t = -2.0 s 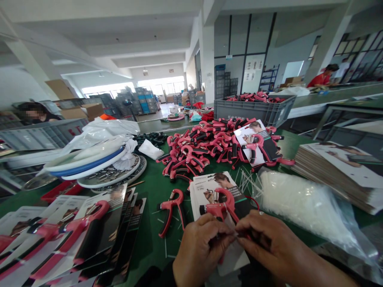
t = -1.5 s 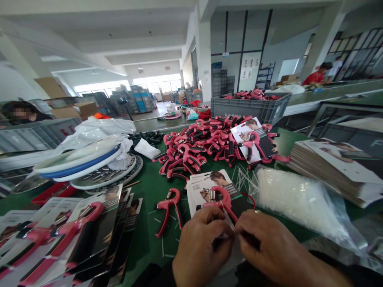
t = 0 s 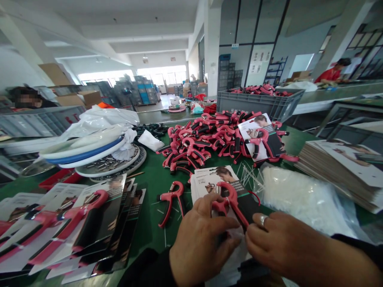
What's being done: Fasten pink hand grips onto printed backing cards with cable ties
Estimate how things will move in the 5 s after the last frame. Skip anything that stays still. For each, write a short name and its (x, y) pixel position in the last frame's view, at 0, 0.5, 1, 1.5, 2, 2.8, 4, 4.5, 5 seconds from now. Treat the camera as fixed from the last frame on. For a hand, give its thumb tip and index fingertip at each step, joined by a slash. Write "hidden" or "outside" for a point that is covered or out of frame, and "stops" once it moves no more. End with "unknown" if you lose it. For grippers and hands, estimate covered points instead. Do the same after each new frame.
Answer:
printed backing card: (227, 219) (233, 218) (233, 218) (234, 220) (235, 218) (236, 218) (237, 216) (234, 219) (230, 217)
red-handled scissors: (254, 197) (254, 197) (254, 197) (254, 197) (254, 197) (254, 197) (291, 221) (270, 224) (260, 221)
white cable tie: hidden (246, 238) hidden hidden hidden hidden (226, 230) hidden hidden
white cable tie: (227, 205) (227, 205) (237, 217) (237, 219) (239, 219) (240, 221) (234, 211) (234, 212) (230, 210)
left hand: (236, 241)/(241, 226) (233, 240)/(238, 239) (230, 244)/(238, 243) (232, 239)/(239, 238) (229, 239)/(237, 239) (232, 254)/(241, 232) (230, 249)/(234, 236) (219, 247)/(234, 238) (239, 242)/(237, 228)
right hand: (258, 241)/(253, 247) (271, 246)/(267, 255) (251, 246)/(248, 263) (262, 254)/(249, 263) (276, 265)/(252, 264) (267, 267)/(264, 276) (285, 234)/(263, 209) (269, 241)/(270, 226) (252, 237)/(265, 228)

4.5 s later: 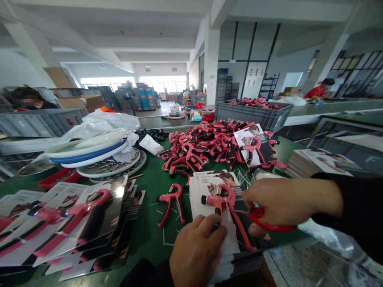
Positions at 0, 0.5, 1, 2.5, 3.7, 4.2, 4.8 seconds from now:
pink and black hand grip: (224, 202) (222, 201) (223, 201) (225, 201) (201, 200) (62, 205) (93, 185)
printed backing card: (228, 215) (210, 214) (223, 207) (217, 206) (146, 233) (67, 217) (148, 168)
red-handled scissors: (257, 217) (249, 215) (255, 207) (252, 228) hidden hidden (235, 184)
white cable tie: hidden hidden hidden (225, 231) (182, 205) hidden hidden
left hand: (214, 239)/(227, 231) (231, 234)/(230, 223) (225, 223)/(228, 227) (214, 235)/(223, 230) (189, 208)/(185, 202) (57, 215)/(47, 219) (167, 210)/(167, 199)
right hand: (255, 230)/(257, 219) (242, 226)/(253, 220) (248, 218)/(253, 217) (270, 271)/(250, 235) unknown

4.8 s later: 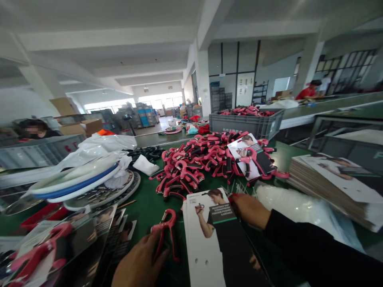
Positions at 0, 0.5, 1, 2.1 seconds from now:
printed backing card: (217, 239) (217, 239) (218, 234) (211, 231)
pink and black hand grip: (166, 226) (162, 213) stops
left hand: (155, 248)/(157, 232) (159, 219)/(158, 212) (185, 213)/(181, 208) (192, 208)/(183, 206)
right hand: (233, 204)/(234, 202) (257, 196)/(255, 190) (254, 175)/(258, 177) (255, 171)/(255, 174)

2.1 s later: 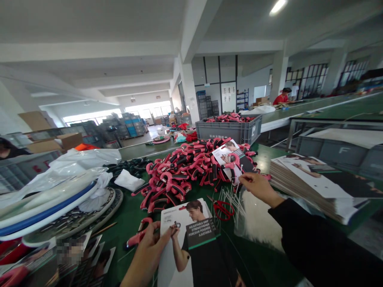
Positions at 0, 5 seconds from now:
printed backing card: (194, 249) outside
white cable tie: (239, 191) outside
right hand: (238, 177)/(238, 179) outside

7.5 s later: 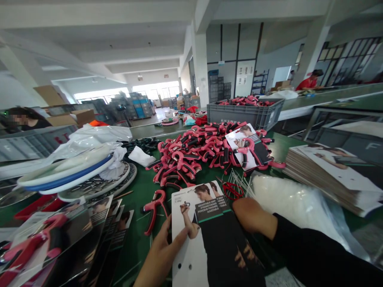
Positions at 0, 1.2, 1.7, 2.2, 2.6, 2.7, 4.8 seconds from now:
printed backing card: (206, 239) (200, 239) (200, 239) (200, 239) (199, 242) (198, 247) (209, 234)
white cable tie: hidden (207, 239) outside (244, 260) (227, 263) (228, 267) (217, 286)
left hand: (187, 226)/(181, 212) outside unknown
right hand: (234, 219)/(235, 214) (222, 264)/(205, 258) outside/(205, 272) (221, 260)/(213, 254) (215, 266)/(211, 264) (218, 270)/(215, 273) unknown

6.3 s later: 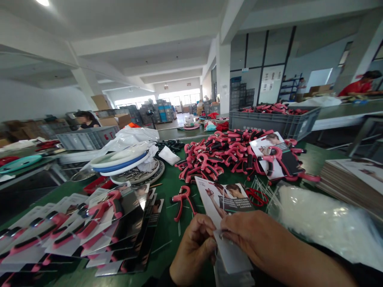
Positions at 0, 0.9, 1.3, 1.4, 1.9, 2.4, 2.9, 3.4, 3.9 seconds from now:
printed backing card: (223, 223) (237, 227) (236, 225) (236, 224) (235, 221) (237, 229) stops
pink and black hand grip: hidden hidden hidden (251, 154) (255, 141) (228, 202) (232, 209) (231, 216) (230, 217)
white cable tie: (223, 201) hidden hidden hidden (244, 236) hidden hidden hidden hidden
white cable tie: (219, 232) (212, 240) (209, 239) (208, 239) (205, 238) hidden hidden hidden hidden
right hand: (229, 233)/(226, 240) (251, 198)/(249, 194) (244, 173)/(246, 169) (244, 161)/(247, 158) (258, 135)/(254, 138) (258, 207)/(271, 223) (253, 217)/(237, 226) (251, 241)/(238, 223) (236, 217)/(236, 223)

